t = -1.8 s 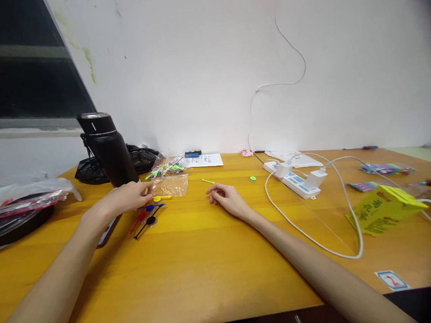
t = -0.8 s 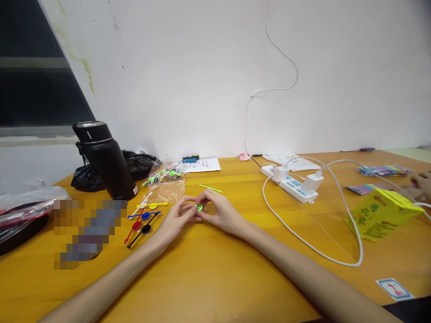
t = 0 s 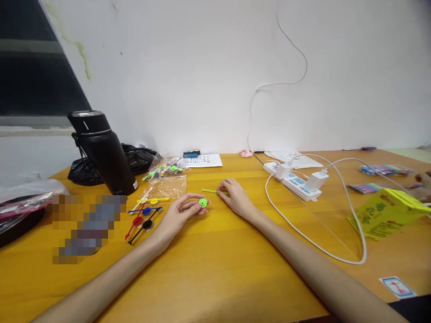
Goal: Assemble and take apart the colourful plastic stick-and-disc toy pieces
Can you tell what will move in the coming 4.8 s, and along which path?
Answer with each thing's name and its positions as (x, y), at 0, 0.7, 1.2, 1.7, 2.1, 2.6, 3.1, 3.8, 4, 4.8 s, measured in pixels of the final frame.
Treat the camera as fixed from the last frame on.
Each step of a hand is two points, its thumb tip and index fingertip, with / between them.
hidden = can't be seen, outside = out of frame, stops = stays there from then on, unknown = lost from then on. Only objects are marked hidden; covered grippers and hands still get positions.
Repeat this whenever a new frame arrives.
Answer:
green plastic disc: (203, 203) (202, 198) (200, 197) (199, 198) (198, 199) (197, 204) (198, 205) (206, 192) (210, 194) (193, 178)
green plastic stick: (210, 190) (215, 176) (192, 198) (192, 200) (191, 201) (195, 206) (197, 206) (204, 194) (208, 196) (193, 177)
left hand: (204, 205)/(204, 199) (200, 201)/(202, 194) (202, 203)/(201, 191) (202, 205)/(202, 197) (200, 204)/(200, 192) (200, 209)/(199, 199) (201, 210)/(200, 202) (199, 204)/(197, 199) (202, 206)/(203, 217) (182, 186)/(182, 194)
right hand: (218, 190)/(219, 192) (217, 184)/(216, 188) (202, 203)/(204, 205) (203, 205)/(204, 205) (202, 205)/(204, 204) (200, 211)/(196, 202) (200, 213)/(200, 205) (215, 183)/(215, 191) (216, 182)/(217, 191) (215, 187)/(212, 194)

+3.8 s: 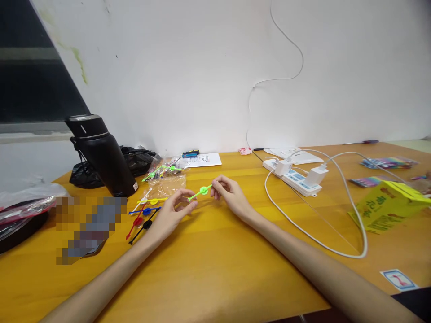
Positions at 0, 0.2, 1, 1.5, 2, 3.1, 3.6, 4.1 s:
green plastic disc: (204, 190) (207, 193) (191, 177) (127, 195) (135, 206) (132, 208) stops
green plastic stick: (201, 192) (205, 195) (190, 176) (127, 195) (135, 207) (129, 209) stops
left hand: (198, 203)/(196, 198) (200, 205)/(202, 215) (180, 185)/(181, 193) (112, 199)/(115, 207) (126, 208)/(123, 216) (197, 203)/(198, 205) (197, 202)/(198, 204) (184, 195)/(185, 181)
right hand: (213, 181)/(213, 189) (214, 181)/(215, 190) (213, 186)/(210, 192) (212, 188)/(210, 194) (212, 189)/(210, 194) (223, 188)/(226, 193) (222, 191)/(224, 196) (224, 192)/(224, 196)

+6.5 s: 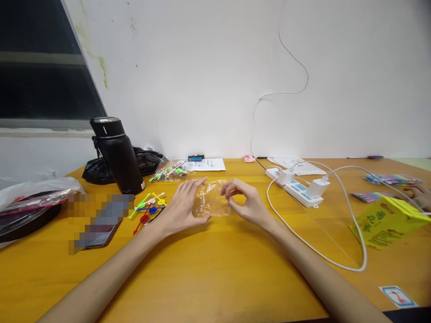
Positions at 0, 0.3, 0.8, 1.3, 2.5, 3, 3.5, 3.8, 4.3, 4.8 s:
small clear plastic bag: (211, 198) (207, 195) (210, 194) (208, 195) (223, 191) (218, 187) (210, 184) (211, 191) (194, 175) (192, 174)
white stick-and-disc toy: (151, 201) (151, 201) (151, 201) (151, 201) (151, 201) (151, 201) (175, 178) (189, 163) (215, 138) (213, 148)
left hand: (209, 215)/(209, 180) (208, 209)/(207, 178) (205, 209)/(205, 179) (201, 205)/(202, 184) (208, 205)/(209, 182) (204, 201)/(204, 178) (200, 197)/(198, 177) (203, 200)/(201, 180) (194, 191)/(187, 176) (191, 189)/(184, 174)
right hand: (230, 199)/(227, 198) (219, 199)/(221, 191) (222, 197)/(221, 192) (220, 199)/(220, 199) unknown

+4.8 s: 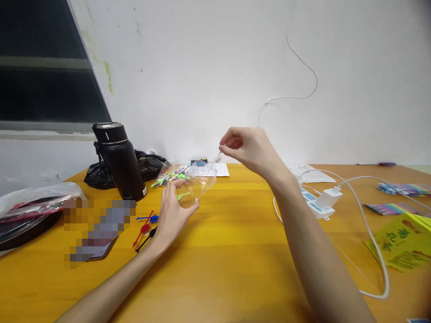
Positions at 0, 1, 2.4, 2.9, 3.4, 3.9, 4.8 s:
green plastic disc: (181, 196) (181, 196) hidden (219, 163) (207, 170) (187, 193) (171, 187)
green plastic stick: (184, 195) (184, 195) hidden (216, 164) (204, 172) (187, 193) (169, 184)
small clear plastic bag: (195, 182) (195, 182) (183, 181) (193, 184) (196, 185) (194, 188) (174, 175)
white stick-and-disc toy: (218, 157) (199, 178) (183, 192) (187, 196) (189, 197) (190, 198) hidden
left hand: (194, 198)/(187, 183) (194, 198)/(187, 182) (191, 194)/(181, 181) (190, 198)/(184, 181) (191, 198)/(185, 182) (192, 199)/(187, 183) (179, 188)/(168, 176)
right hand: (222, 148)/(222, 149) (208, 166)/(206, 169) (192, 197)/(191, 198) (228, 158)/(225, 158) (220, 164)/(218, 165) (199, 178)/(196, 180) (184, 203)/(184, 202)

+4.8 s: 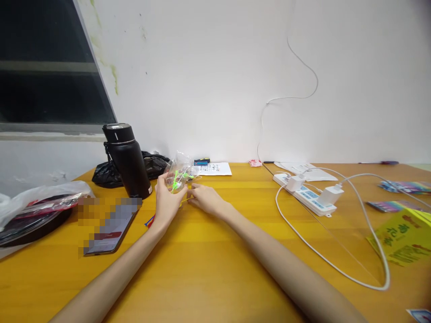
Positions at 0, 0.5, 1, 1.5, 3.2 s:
green plastic disc: (176, 186) (177, 187) (188, 191) (191, 193) hidden
green plastic stick: (175, 182) (176, 183) (189, 187) (192, 191) hidden
small clear plastic bag: (179, 173) (180, 174) (198, 182) (201, 186) hidden
yellow stick-and-disc toy: hidden (191, 200) (227, 154) (201, 184) hidden
black stick-and-disc toy: (160, 228) (160, 228) (160, 228) (160, 228) (202, 186)
left hand: (185, 186)/(174, 175) (186, 186)/(176, 176) (194, 195)/(190, 180) (198, 198)/(195, 181) unknown
right hand: (189, 200)/(189, 200) (202, 194)/(200, 195) (239, 152)/(237, 156) (215, 177)/(211, 180) (211, 182)/(209, 184)

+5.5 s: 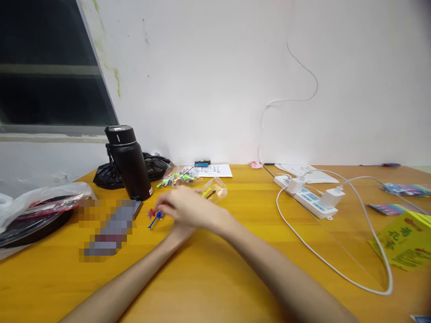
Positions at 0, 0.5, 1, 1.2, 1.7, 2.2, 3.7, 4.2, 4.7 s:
yellow stick-and-disc toy: hidden (194, 192) (194, 192) (194, 192) (194, 194) (191, 201) hidden (188, 198) (189, 199)
black stick-and-disc toy: hidden (198, 196) (199, 196) (199, 195) (195, 203) (195, 205) hidden (191, 204) (193, 205)
red stick-and-disc toy: (153, 213) (226, 162) (210, 177) (213, 169) (208, 179) (197, 191) hidden (193, 191) (193, 192)
blue stick-and-disc toy: (158, 216) (158, 216) (158, 216) (158, 216) (158, 216) (158, 216) (175, 176) (219, 175) (197, 182)
right hand: (163, 208)/(156, 215) (238, 155)/(236, 158) (222, 168)/(219, 171) (225, 163)/(222, 166) (220, 172)/(216, 175) (203, 183)/(202, 184) (191, 170)/(185, 171) (235, 165)/(231, 167) (211, 177)/(207, 179)

